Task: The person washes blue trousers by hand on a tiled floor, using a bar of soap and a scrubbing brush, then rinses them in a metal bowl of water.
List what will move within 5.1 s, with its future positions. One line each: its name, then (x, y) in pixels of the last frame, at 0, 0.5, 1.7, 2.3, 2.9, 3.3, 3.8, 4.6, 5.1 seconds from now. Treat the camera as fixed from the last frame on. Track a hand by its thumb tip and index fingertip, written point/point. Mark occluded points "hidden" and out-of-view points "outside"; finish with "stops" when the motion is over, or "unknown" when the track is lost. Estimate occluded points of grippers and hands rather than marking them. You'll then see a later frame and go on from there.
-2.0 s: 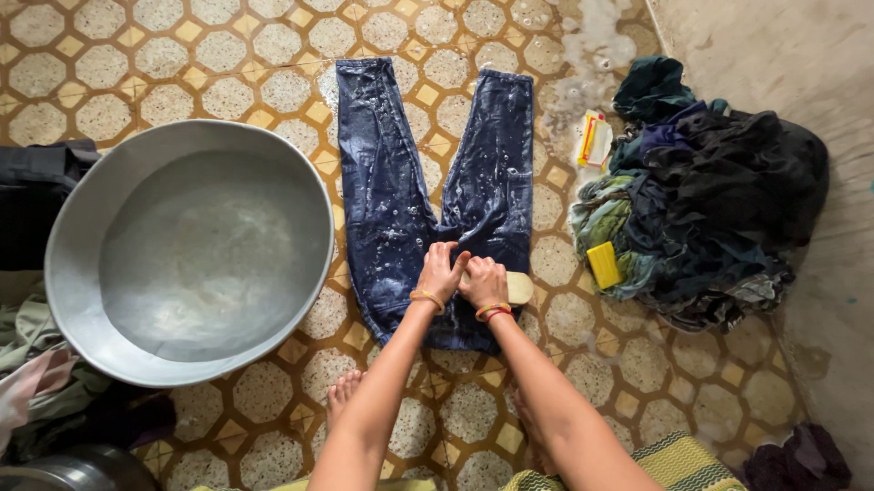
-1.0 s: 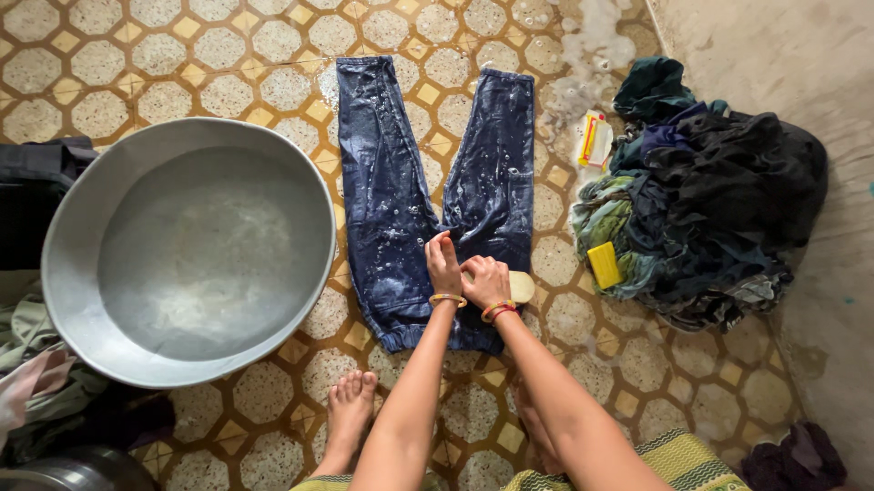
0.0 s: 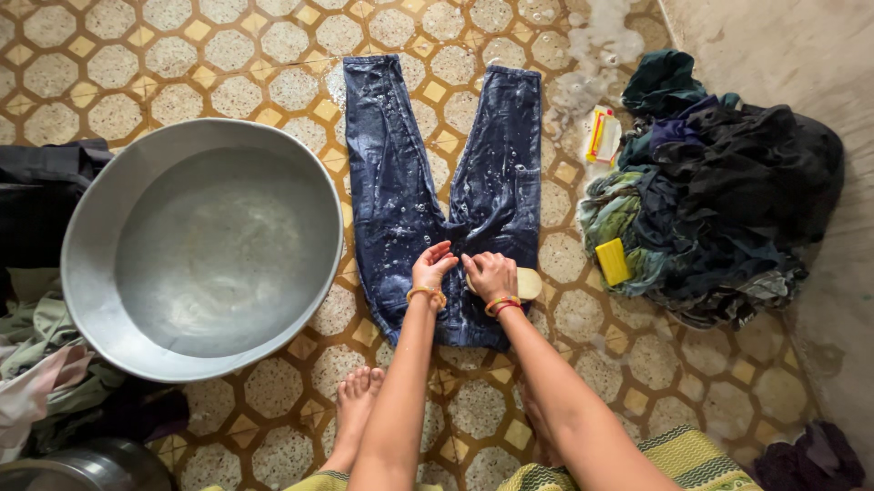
left hand: (456, 258)/(448, 241) (452, 259)/(449, 243) (467, 264)/(473, 236) (468, 272)/(482, 245) (466, 269)/(471, 239) (459, 261)/(453, 259) (462, 268)/(452, 263) (459, 260)/(457, 253) (455, 261)/(453, 256)

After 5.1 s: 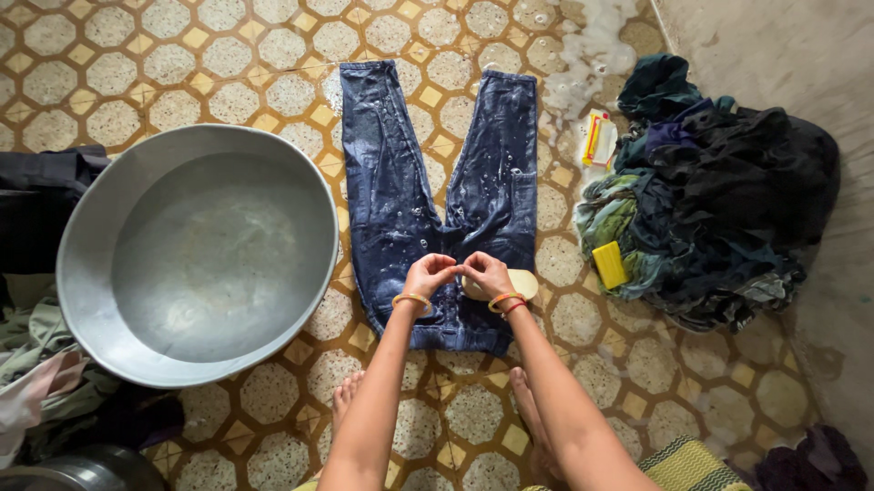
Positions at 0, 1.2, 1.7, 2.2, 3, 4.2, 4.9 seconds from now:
beige scrubbing brush: (501, 285) (501, 285) (501, 285) (501, 285) (490, 264) (477, 194) (413, 305)
left hand: (454, 268)/(452, 264) (450, 267)/(451, 262) (271, 204)/(282, 202) (406, 227)/(419, 239) (482, 368)/(500, 336) (471, 363)/(485, 323) (472, 365)/(476, 317)
right hand: (458, 267)/(468, 269) (457, 270)/(466, 269) (453, 269)/(464, 268) (480, 241)/(471, 237) (472, 269)/(461, 251) (454, 203)/(462, 175) (387, 303)/(375, 288)

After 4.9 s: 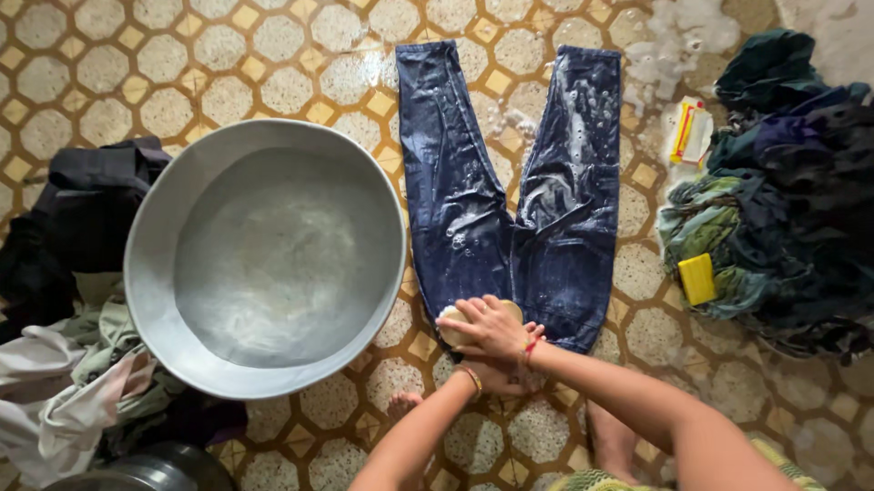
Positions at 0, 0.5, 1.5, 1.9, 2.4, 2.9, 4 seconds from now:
blue trousers: (511, 232) (520, 228) (523, 232) (502, 229) (512, 234) (515, 229) (515, 326)
beige scrubbing brush: (477, 323) (479, 333) (476, 246) (536, 200) (564, 220) (576, 182) (569, 186)
left hand: (538, 391)/(544, 336) (546, 399)/(550, 343) (532, 399)/(547, 354) (532, 402)/(550, 355) (537, 402)/(555, 353) (552, 328)/(542, 309) (553, 413)/(572, 371)
right hand: (449, 321)/(437, 305) (456, 318)/(447, 298) (451, 254)/(443, 227) (503, 213)/(509, 181) (536, 230)/(538, 200) (546, 190)/(556, 157) (530, 203)/(538, 170)

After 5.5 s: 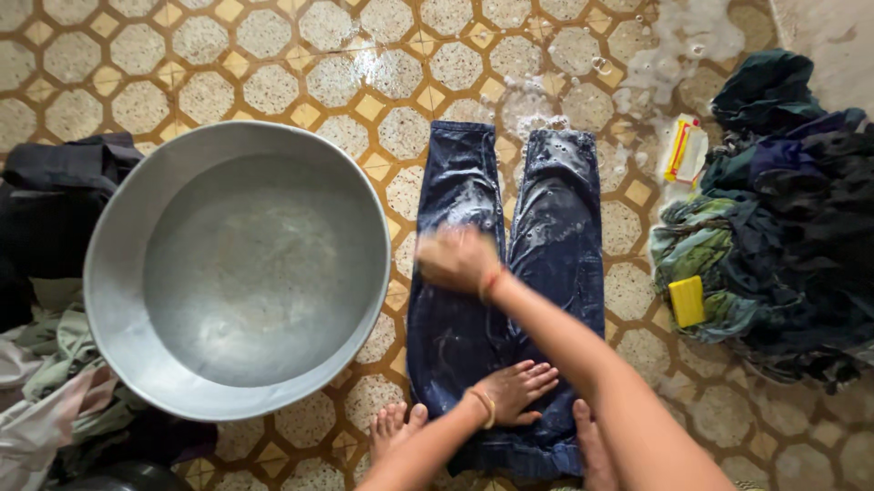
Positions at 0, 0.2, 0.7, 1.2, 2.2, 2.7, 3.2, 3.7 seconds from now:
blue trousers: (503, 321) (514, 341) (511, 317) (509, 318) (509, 319) (510, 364) (513, 335) (509, 344)
beige scrubbing brush: (451, 256) (470, 207) (476, 184) (533, 210) (558, 212) (554, 293) (545, 210) (558, 196)
left hand: (538, 414)/(553, 378) (516, 362)/(522, 323) (516, 365)/(518, 329) (505, 360)/(518, 339) (552, 325)/(530, 328) (540, 376)/(535, 362) (529, 388)/(550, 358) (528, 360)/(533, 349)
right hand: (428, 266)/(421, 249) (440, 227)/(443, 201) (442, 204)/(443, 171) (499, 220)/(501, 191) (525, 224)/(532, 190) (514, 313)/(514, 277) (510, 229)/(515, 203) (525, 206)/(541, 179)

